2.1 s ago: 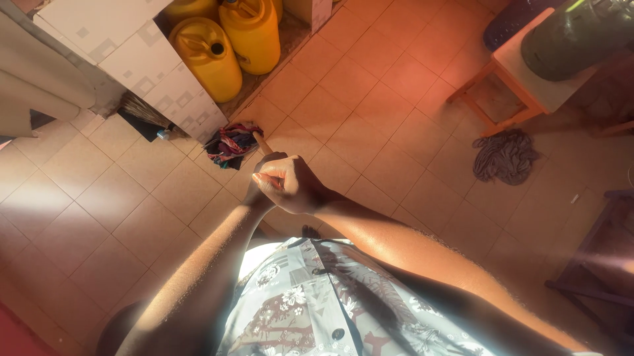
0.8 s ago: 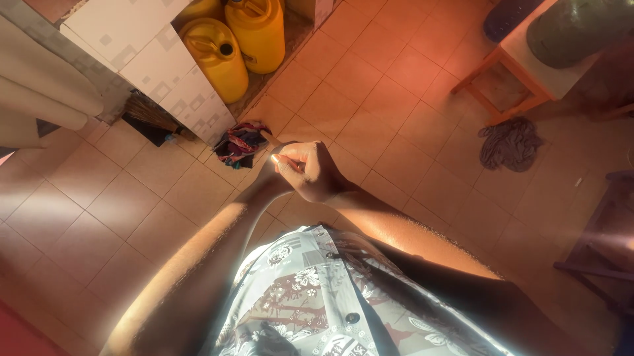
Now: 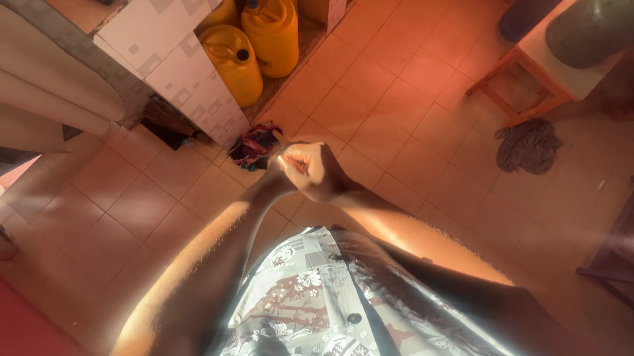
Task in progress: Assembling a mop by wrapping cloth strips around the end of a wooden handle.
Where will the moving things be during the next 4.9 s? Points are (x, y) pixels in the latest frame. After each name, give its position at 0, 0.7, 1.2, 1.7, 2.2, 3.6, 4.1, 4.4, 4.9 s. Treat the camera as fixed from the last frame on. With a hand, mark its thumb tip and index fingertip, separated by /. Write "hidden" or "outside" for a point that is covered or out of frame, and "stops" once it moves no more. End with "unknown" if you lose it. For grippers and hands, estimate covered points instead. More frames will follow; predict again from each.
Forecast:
left hand: (313, 171)/(308, 165) (307, 172)/(301, 168) (307, 170)/(302, 166) (300, 167)/(299, 164) (306, 163)/(304, 161) (308, 164)/(306, 162) (314, 172)/(305, 171) stops
right hand: (282, 160)/(288, 169) (273, 163)/(285, 171) (272, 164)/(284, 172) (264, 173)/(281, 177) (267, 166)/(282, 171) (272, 167)/(283, 172) (276, 177)/(291, 182) stops

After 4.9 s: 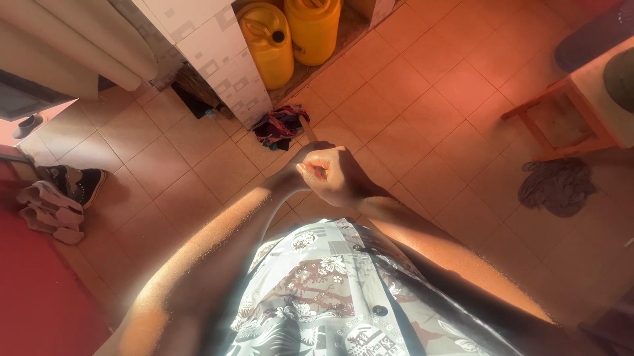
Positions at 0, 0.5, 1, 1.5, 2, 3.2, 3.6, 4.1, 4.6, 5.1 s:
wooden-handled mop with colorful cloth strips: (283, 126) (286, 126) (288, 124) (292, 126) (297, 123) (256, 152) (254, 154) (282, 145) (381, 87) (317, 136)
left hand: (334, 174)/(331, 166) (338, 165)/(333, 164) (336, 165)/(335, 162) (364, 150)/(360, 145) (371, 131)/(363, 132) (323, 155)/(317, 153) (307, 162)/(302, 165) (345, 135)/(343, 135) (372, 124)/(371, 126) (364, 148)/(361, 146)
right hand: (302, 168)/(315, 176) (303, 165)/(315, 173) (304, 160)/(314, 170) (364, 122)/(359, 139) (366, 124)/(365, 126) (314, 144)/(313, 144) (291, 159)/(303, 176) (309, 130)/(339, 150) (359, 119)/(377, 140) (387, 114)/(386, 135)

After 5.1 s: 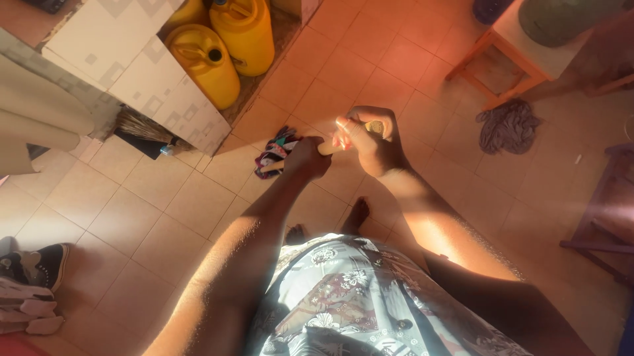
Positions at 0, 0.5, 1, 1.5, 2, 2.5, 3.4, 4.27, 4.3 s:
wooden-handled mop with colorful cloth strips: (276, 156) (225, 216) (233, 173) (248, 134) (230, 161) (224, 194) (289, 222) (288, 200) (284, 200)
left hand: (326, 154)/(324, 152) (312, 177)/(306, 180) (304, 144)/(299, 146) (322, 138)/(316, 138) (316, 156)/(311, 155) (308, 181)/(300, 181) (334, 215)/(329, 217) (332, 208)/(327, 203) (328, 208)/(323, 204)
right hand: (339, 122)/(343, 142) (337, 117)/(346, 137) (303, 133)/(308, 147) (315, 116)/(323, 133) (330, 119)/(337, 141) (322, 157)/(329, 179) (357, 238)/(365, 248) (337, 255)/(342, 249) (333, 254)/(339, 248)

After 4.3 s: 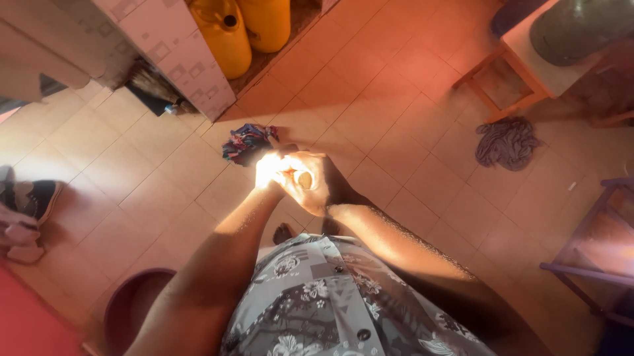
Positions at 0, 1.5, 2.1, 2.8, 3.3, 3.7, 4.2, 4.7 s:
wooden-handled mop with colorful cloth strips: (252, 142) (188, 174) (174, 170) (195, 155) (209, 149) (213, 146) (217, 145) (210, 143)
left hand: (300, 170)/(296, 165) (280, 165)/(276, 168) (272, 187)/(261, 184) (267, 191)/(261, 184) (269, 183)/(267, 181) (273, 187)/(269, 183) (279, 181)/(275, 172) (281, 186)/(273, 175)
right hand: (278, 177)/(285, 175) (261, 145)/(274, 162) (241, 197)/(250, 198) (235, 218)/(251, 211) (234, 209)/(248, 204) (235, 206)/(250, 203) (240, 192)/(253, 191) (250, 192)/(262, 193)

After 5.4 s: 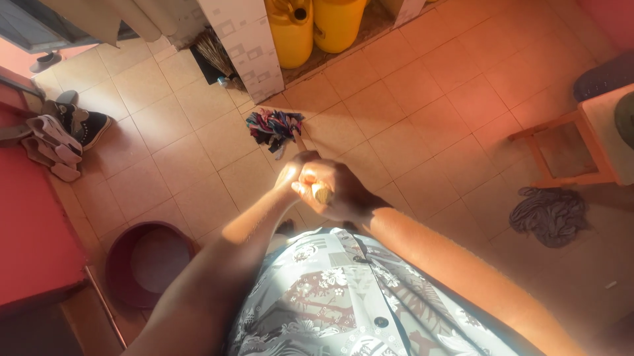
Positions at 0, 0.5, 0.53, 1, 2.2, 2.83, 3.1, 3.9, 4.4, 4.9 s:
wooden-handled mop with colorful cloth strips: (276, 129) (273, 129) (274, 129) (277, 130) (268, 115) (268, 122) (266, 125) (212, 148) (159, 153) (132, 138)
left hand: (323, 178)/(318, 168) (327, 192)/(318, 178) (327, 194)/(319, 178) (321, 176)/(316, 170) (321, 181)/(317, 169) (332, 165)/(327, 156) (336, 164)/(330, 159) (286, 176)/(279, 164) (226, 176)/(220, 163) (178, 156)/(178, 149)
right hand: (298, 192)/(310, 192) (293, 197)/(298, 193) (294, 194)/(297, 190) (283, 207)/(310, 198) (287, 186)/(310, 195) (310, 158)/(326, 178) (324, 153)/(337, 175) (265, 172)/(276, 189) (175, 187)/(193, 199) (121, 146)/(147, 162)

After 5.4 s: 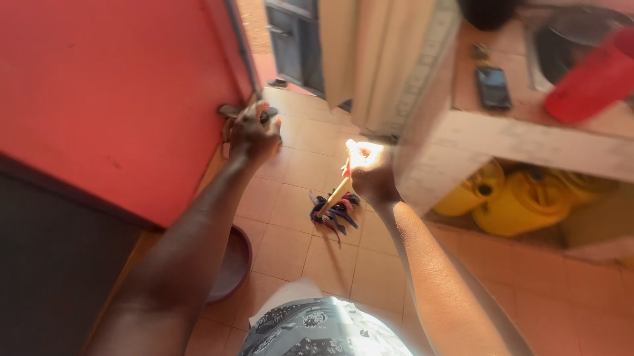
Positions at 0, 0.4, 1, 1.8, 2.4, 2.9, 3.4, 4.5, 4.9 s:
wooden-handled mop with colorful cloth strips: (333, 209) (300, 180) (268, 166) (235, 134) (261, 118) (255, 118) (241, 113) (227, 76) (220, 90)
left hand: (274, 128)/(262, 114) (221, 70)/(202, 50) (121, 4)/outside outside outside outside outside (230, 67)/(227, 66) (238, 87)/(237, 86)
right hand: (347, 144)/(348, 167) (311, 94)/(313, 120) (262, 74)/(263, 100) (248, 43)/(248, 59) (281, 39)/(280, 52) (286, 47)/(285, 59) (272, 40)/(270, 52) (249, 10)/(248, 27) (230, 25)/(231, 46)

